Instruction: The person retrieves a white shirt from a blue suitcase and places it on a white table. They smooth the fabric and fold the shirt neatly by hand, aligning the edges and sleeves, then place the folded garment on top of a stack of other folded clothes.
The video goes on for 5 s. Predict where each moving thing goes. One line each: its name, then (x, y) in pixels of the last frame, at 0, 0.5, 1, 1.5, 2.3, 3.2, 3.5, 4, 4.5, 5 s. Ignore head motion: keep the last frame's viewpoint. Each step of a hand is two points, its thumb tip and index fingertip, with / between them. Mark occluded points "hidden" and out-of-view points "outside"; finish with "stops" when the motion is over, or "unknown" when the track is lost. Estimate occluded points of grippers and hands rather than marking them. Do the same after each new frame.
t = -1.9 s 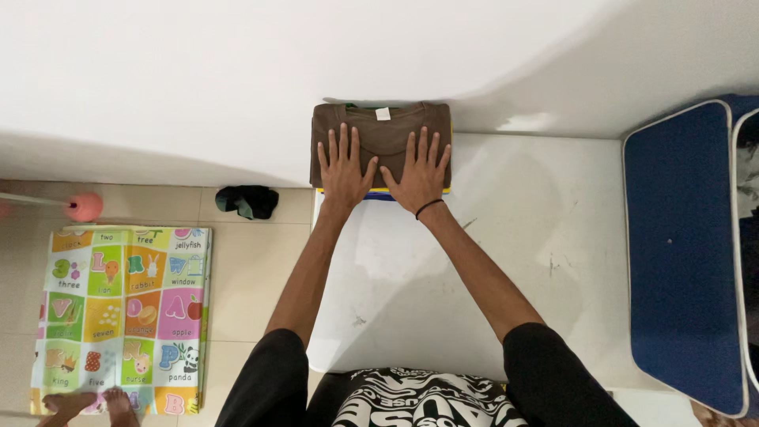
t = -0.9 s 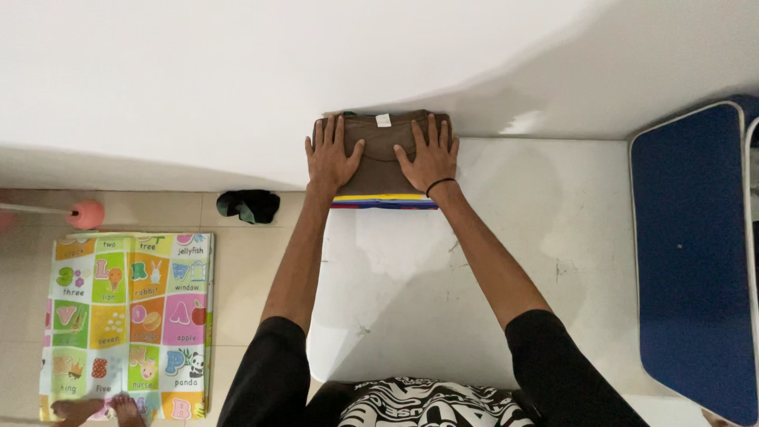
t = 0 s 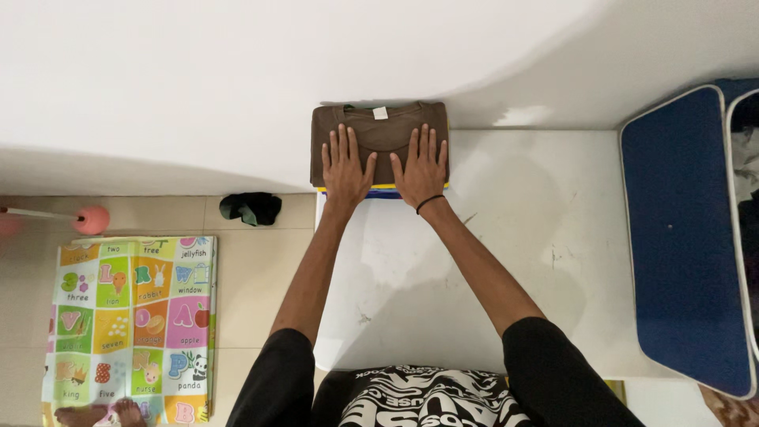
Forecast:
left hand: (373, 155)/(348, 129) (361, 160)/(338, 139) (470, 176)/(471, 158) (642, 260)/(646, 249) (737, 312)/(741, 301) (736, 290)/outside (727, 290)/(745, 250) (750, 275)/(758, 258) outside/(758, 228) outside/(758, 237)
right hand: (393, 156)/(417, 130) (454, 173)/(475, 149) (551, 213)/(573, 198) (722, 311)/(752, 304) (723, 339)/(738, 336) outside outside outside outside outside

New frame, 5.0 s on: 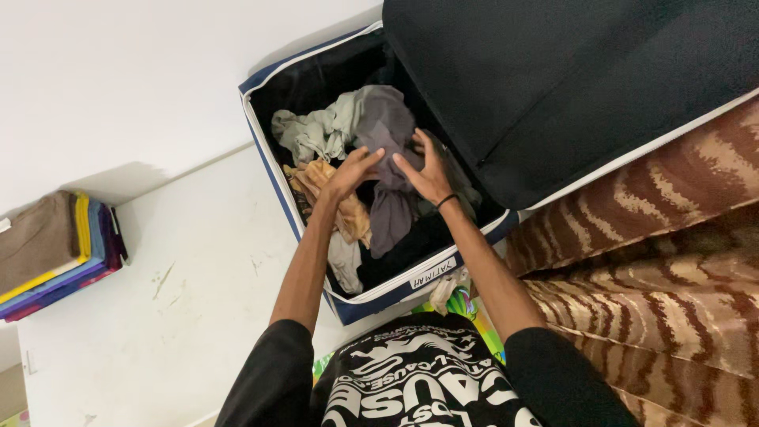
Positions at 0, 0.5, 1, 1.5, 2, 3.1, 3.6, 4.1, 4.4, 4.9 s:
white T-shirt: (345, 262) (345, 262) (345, 262) (345, 262) (345, 262) (346, 249) (352, 230) (392, 179) (405, 175) (384, 174)
purple-gray garment: (389, 160) (382, 167) (385, 166) (375, 156) (382, 169) (419, 142) stops
orange patterned garment: (336, 202) (336, 202) (336, 202) (336, 202) (336, 202) (353, 174) (350, 163) (301, 211) stops
left hand: (380, 151)/(370, 149) (360, 143)/(355, 122) (369, 154)/(362, 138) (334, 126)/(330, 102) (352, 145)/(345, 130) (335, 120)/(338, 108) (313, 122)/(326, 111) (379, 151)/(380, 141) (375, 141)/(383, 151) (356, 131)/(366, 133)
right hand: (395, 158)/(418, 126) (402, 158)/(408, 153) (408, 144)/(417, 123) (384, 175)/(426, 137) (415, 155)/(427, 135) (362, 251)/(339, 231) (368, 202)/(369, 199) (428, 127)/(423, 124) (432, 122)/(426, 117) (418, 184)/(425, 157)

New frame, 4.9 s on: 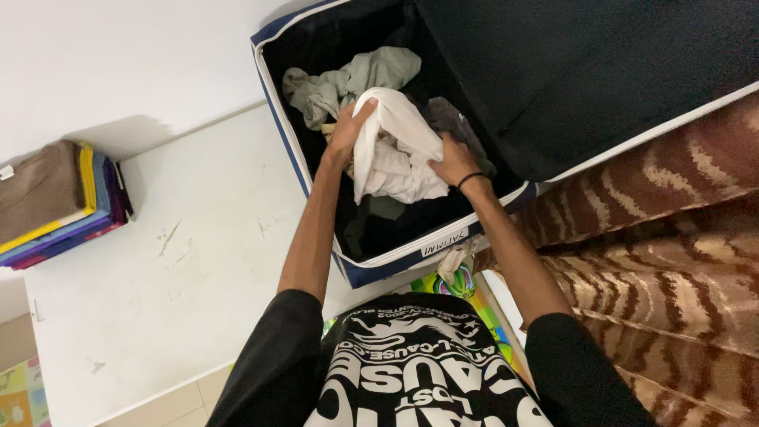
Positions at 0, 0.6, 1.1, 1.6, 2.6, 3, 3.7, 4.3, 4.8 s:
white T-shirt: (397, 148) (390, 116) (326, 110) (284, 127) (179, 177) (174, 180) (228, 219) (262, 231) (226, 220)
left hand: (374, 100)/(383, 104) (324, 84)/(319, 79) (235, 91)/(248, 96) (214, 136)/(202, 133) (132, 199)/(91, 191) (95, 212)/(92, 207) (161, 255)/(149, 240) (180, 288)/(186, 280) (128, 260)/(96, 254)
right hand: (430, 163)/(440, 135) (421, 103)/(438, 78) (395, 63)/(400, 51) (327, 43)/(324, 36) (175, 95)/(174, 62) (199, 114)/(201, 97) (260, 106)/(283, 114) (327, 183)/(328, 168) (249, 118)/(247, 77)

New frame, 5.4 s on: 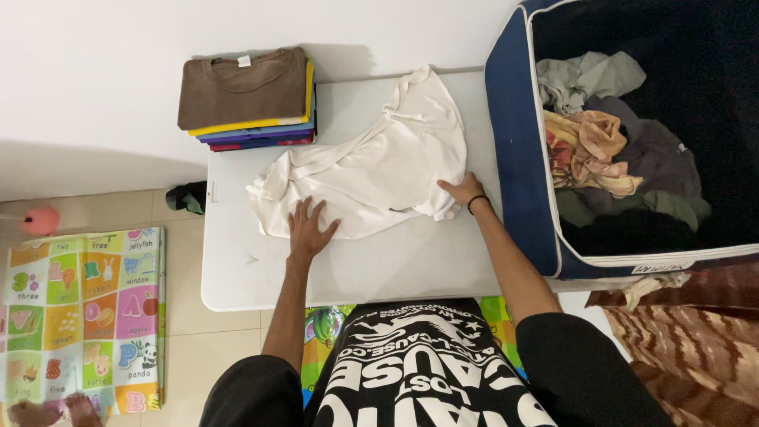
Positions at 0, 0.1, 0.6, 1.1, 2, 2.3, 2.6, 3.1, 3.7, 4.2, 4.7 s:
white T-shirt: (370, 172) (371, 174) (370, 176) (376, 183) (391, 198) (385, 195) (389, 204) (386, 215) (385, 214) (385, 216) (384, 209)
left hand: (337, 224)/(322, 202) (339, 229)/(322, 203) (376, 231)/(371, 229) (424, 237)/(428, 223) (400, 263)/(377, 251) (408, 264)/(392, 257) (412, 279)/(404, 277) (413, 307)/(399, 286) (392, 301)/(391, 291) (326, 277)/(318, 267) (309, 254)/(309, 257)
right hand: (438, 184)/(463, 177) (441, 183)/(450, 177) (451, 167)/(468, 161) (450, 217)/(461, 213) (467, 222)/(506, 199) (451, 264)/(465, 248) (467, 283)/(472, 276) (463, 315)/(466, 300) (445, 302)/(457, 290) (399, 295)/(402, 276) (390, 278)/(387, 257)

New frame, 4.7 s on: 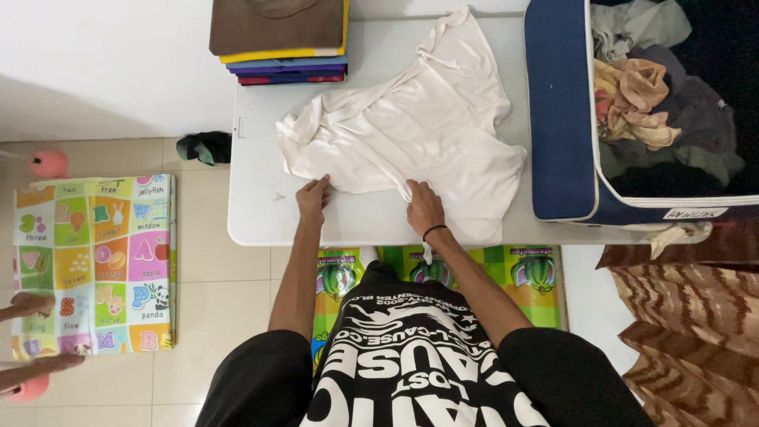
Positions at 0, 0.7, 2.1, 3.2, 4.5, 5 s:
white T-shirt: (409, 133) (389, 146) (390, 162) (394, 174) (398, 159) (385, 150)
left hand: (328, 177)/(327, 182) (286, 191)/(274, 182) (294, 214)/(283, 199) (320, 224)/(304, 210) (285, 122)/(278, 105) (272, 112)/(268, 98)
right hand: (411, 204)/(410, 182) (418, 208)/(431, 182) (434, 220)/(447, 195) (447, 220)/(459, 197) (406, 121)/(411, 101) (403, 98)/(410, 78)

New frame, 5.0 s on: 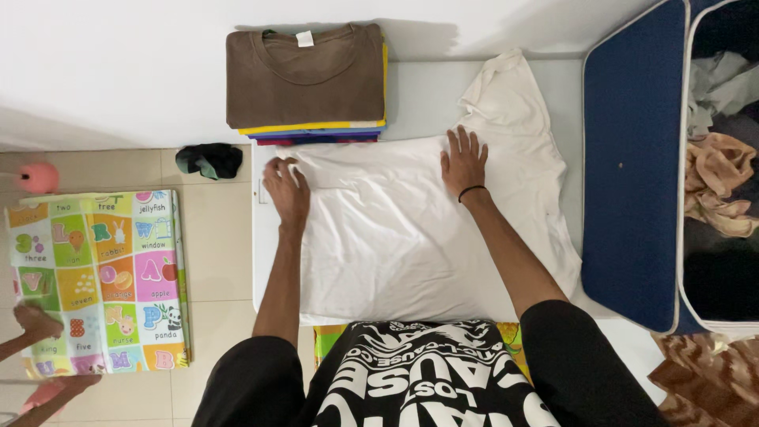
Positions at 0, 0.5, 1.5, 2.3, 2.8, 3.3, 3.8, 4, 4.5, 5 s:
white T-shirt: (421, 217) (423, 219) (433, 238) (435, 239) (424, 231) (415, 225) stops
left hand: (297, 173)/(293, 160) (329, 190)/(314, 165) (342, 273)/(324, 250) (395, 234)/(389, 208) (330, 201)/(315, 178) (356, 178)/(346, 154) (326, 164)/(306, 142) (316, 161)/(298, 140) (396, 195)/(389, 169) (332, 171)/(322, 148)
right hand: (443, 154)/(451, 131) (446, 157)/(458, 134) (523, 258)/(543, 239) (478, 241)/(494, 218) (501, 224)/(522, 205) (449, 183)/(457, 159) (497, 175)/(513, 152) (497, 175)/(515, 153) (407, 193)/(412, 167) (456, 175)/(468, 152)

